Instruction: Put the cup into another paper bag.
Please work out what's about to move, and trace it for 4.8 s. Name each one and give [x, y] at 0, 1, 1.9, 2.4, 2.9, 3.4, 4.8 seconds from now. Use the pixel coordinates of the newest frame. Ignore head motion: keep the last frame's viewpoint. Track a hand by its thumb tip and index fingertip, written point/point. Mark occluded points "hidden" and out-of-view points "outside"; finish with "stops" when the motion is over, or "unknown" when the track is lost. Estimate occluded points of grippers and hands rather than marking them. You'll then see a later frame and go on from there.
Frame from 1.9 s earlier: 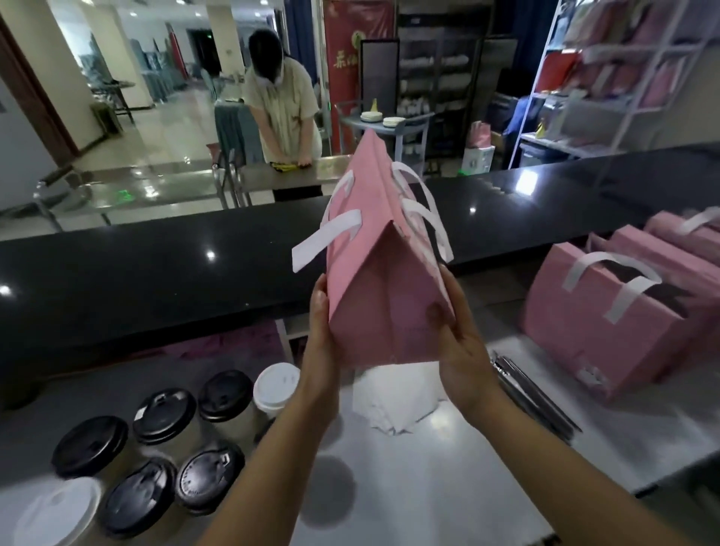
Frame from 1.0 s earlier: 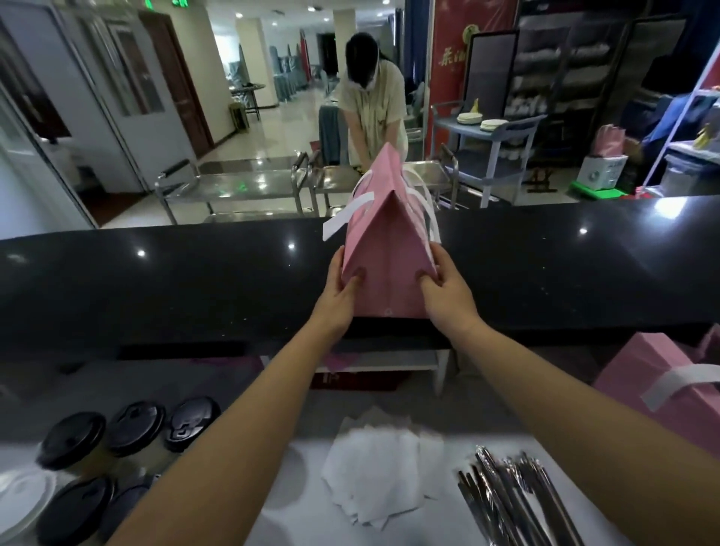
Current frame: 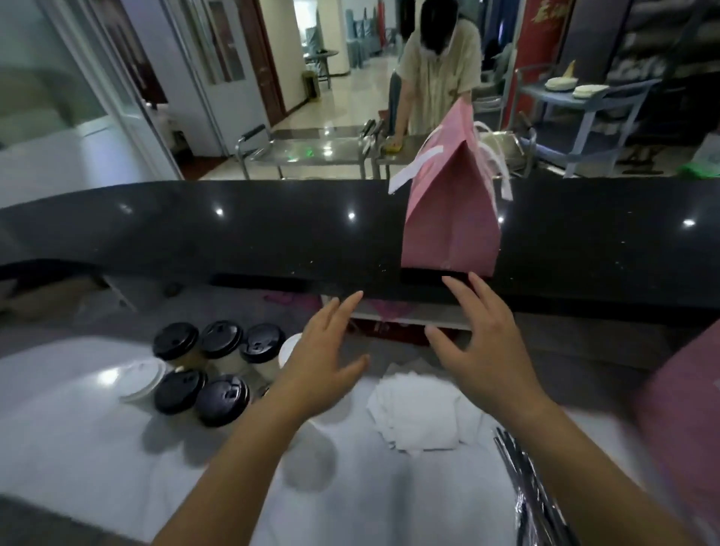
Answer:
left hand: [370, 355]/[360, 289] outside outside outside outside outside outside
right hand: [427, 327]/[444, 274] outside outside outside outside outside/[11, 356] [41, 366]/[51, 372]

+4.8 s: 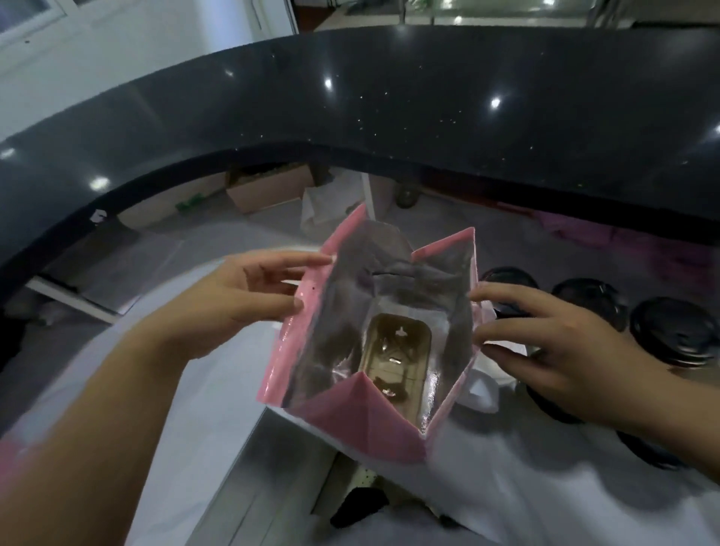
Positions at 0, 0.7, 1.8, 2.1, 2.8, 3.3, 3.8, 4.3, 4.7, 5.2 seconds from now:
pink paper bag with white handles: [377, 338] [297, 321] [280, 327] [283, 327] [244, 346] [248, 343] [250, 347] [246, 347] [255, 345] [299, 336]
paper cup with black lid: [507, 287] [507, 287] [522, 247] [489, 179] [365, 312] [374, 331] [378, 333] [380, 325] [370, 322] [318, 305]
left hand: [311, 303]/[332, 263] [297, 295]/[306, 242] [309, 312]/[314, 251] [306, 309]/[320, 263] [276, 332]/[305, 263] [262, 328]/[285, 278] [261, 333]/[286, 283] [267, 333]/[284, 285] [273, 334]/[291, 279] [289, 317]/[302, 308]
right hand: [481, 343]/[470, 346] [504, 302]/[488, 261] [525, 274]/[494, 201] [487, 228]/[448, 116] [357, 334]/[332, 292] [380, 326]/[356, 297] [388, 336]/[368, 305] [389, 335]/[375, 304] [368, 328]/[357, 286] [469, 340]/[478, 284]

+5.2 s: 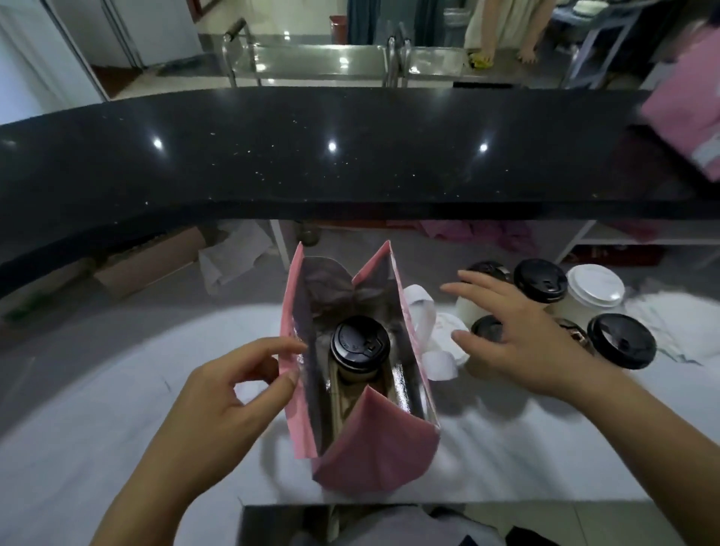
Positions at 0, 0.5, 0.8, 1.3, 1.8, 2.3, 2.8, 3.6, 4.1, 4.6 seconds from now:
pink paper bag with white handles: [360, 374] [330, 362] [323, 358] [316, 361] [308, 378] [313, 383] [320, 364] [329, 361] [323, 372] [323, 365]
paper cup with white lid: [448, 340] [443, 347] [436, 354] [444, 298] [333, 310] [288, 390] [300, 420] [299, 432] [297, 417] hidden
left hand: [291, 376]/[312, 358] [261, 342]/[277, 335] [234, 345]/[261, 348] [229, 366]/[264, 344] [298, 419]/[252, 321] [286, 467]/[233, 318] [263, 494]/[216, 332] [281, 465]/[245, 344] [280, 436]/[234, 316] [482, 400]/[450, 268]
right hand: [450, 332]/[439, 285] [442, 368]/[428, 302] [434, 370]/[427, 313] [441, 322]/[433, 251] [333, 348]/[281, 247] [302, 408]/[234, 381] [319, 410]/[260, 396] [329, 438]/[268, 420] [349, 330]/[339, 269] [519, 412]/[540, 359]

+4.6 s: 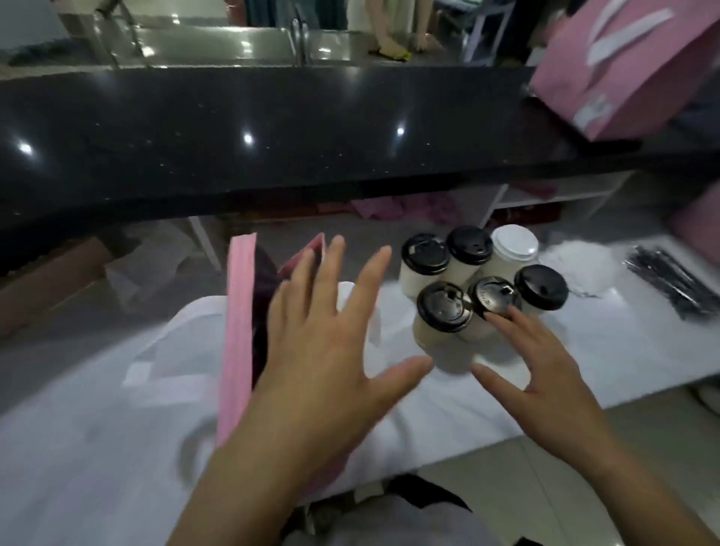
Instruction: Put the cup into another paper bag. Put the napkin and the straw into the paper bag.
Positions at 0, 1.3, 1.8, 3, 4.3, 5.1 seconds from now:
white paper napkins: [583, 266] [583, 266] [586, 265] [665, 335] outside outside
left hand: [444, 356]/[397, 232] [627, 354]/[607, 311] [612, 356]/[596, 313] [616, 283]/[595, 261] outside outside
right hand: [474, 364]/[485, 313] [603, 298]/[593, 269] [609, 294]/[602, 291] [712, 327]/[713, 318] outside outside

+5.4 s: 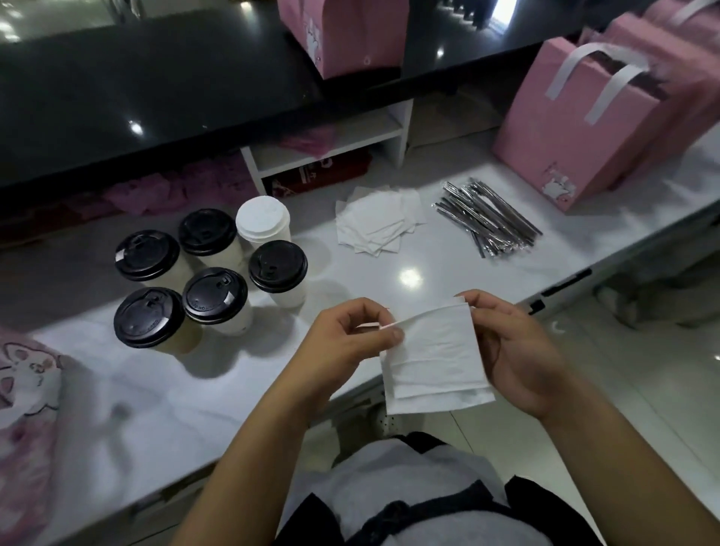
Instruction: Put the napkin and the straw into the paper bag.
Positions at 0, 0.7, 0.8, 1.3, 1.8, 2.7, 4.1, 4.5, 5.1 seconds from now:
white paper napkins: [434, 358] [438, 305] [452, 277] [452, 239] [445, 235] [410, 241] [401, 246] [423, 246] [385, 300]
pair of wrapped black straws: [481, 221] [481, 221] [481, 221] [478, 214] [470, 217] [435, 219] [397, 249] [410, 251] [372, 297]
left hand: [402, 337]/[396, 334] [408, 307]/[406, 290] [426, 280]/[421, 265] [431, 241]/[428, 232] [426, 237]/[422, 227] [392, 246]/[404, 233] [387, 232]/[386, 236] [398, 240]/[408, 227] [362, 302]/[352, 291]
right hand: [461, 312]/[453, 312] [460, 282]/[455, 272] [473, 252]/[471, 242] [481, 229]/[487, 229] [490, 215]/[484, 214] [463, 229]/[459, 222] [440, 187]/[406, 226] [439, 239]/[438, 245] [405, 289]/[384, 276]

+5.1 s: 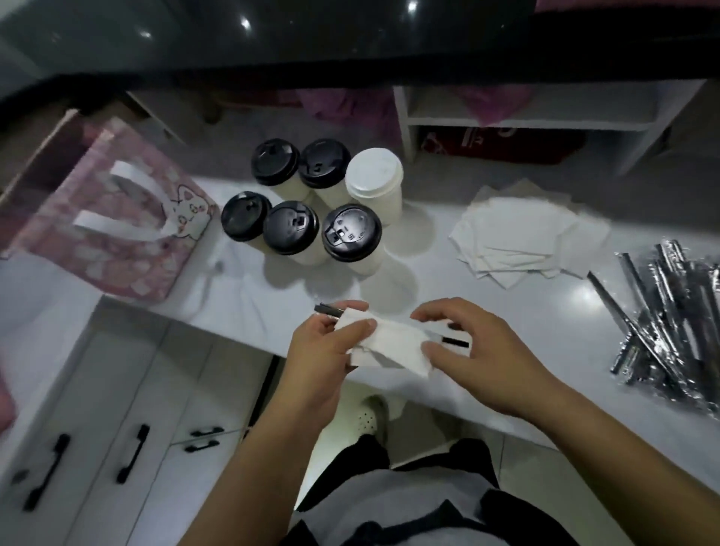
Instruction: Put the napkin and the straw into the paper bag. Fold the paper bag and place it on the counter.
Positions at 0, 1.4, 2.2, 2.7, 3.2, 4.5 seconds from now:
pink paper bag with white handles: [112, 212] [112, 212] [98, 217] [98, 214] [92, 211] [166, 216]
white paper napkins: [388, 343] outside [13, 140] [28, 168] hidden hidden
pair of wrapped black straws: [391, 326] outside [9, 155] [18, 186] hidden hidden
left hand: [368, 327]/[365, 310] outside outside outside outside [10, 219]/[59, 221]
right hand: [418, 349]/[406, 320] outside [17, 139]/[0, 140] [32, 149]/[28, 159] outside/[3, 132] [144, 189]/[122, 177]

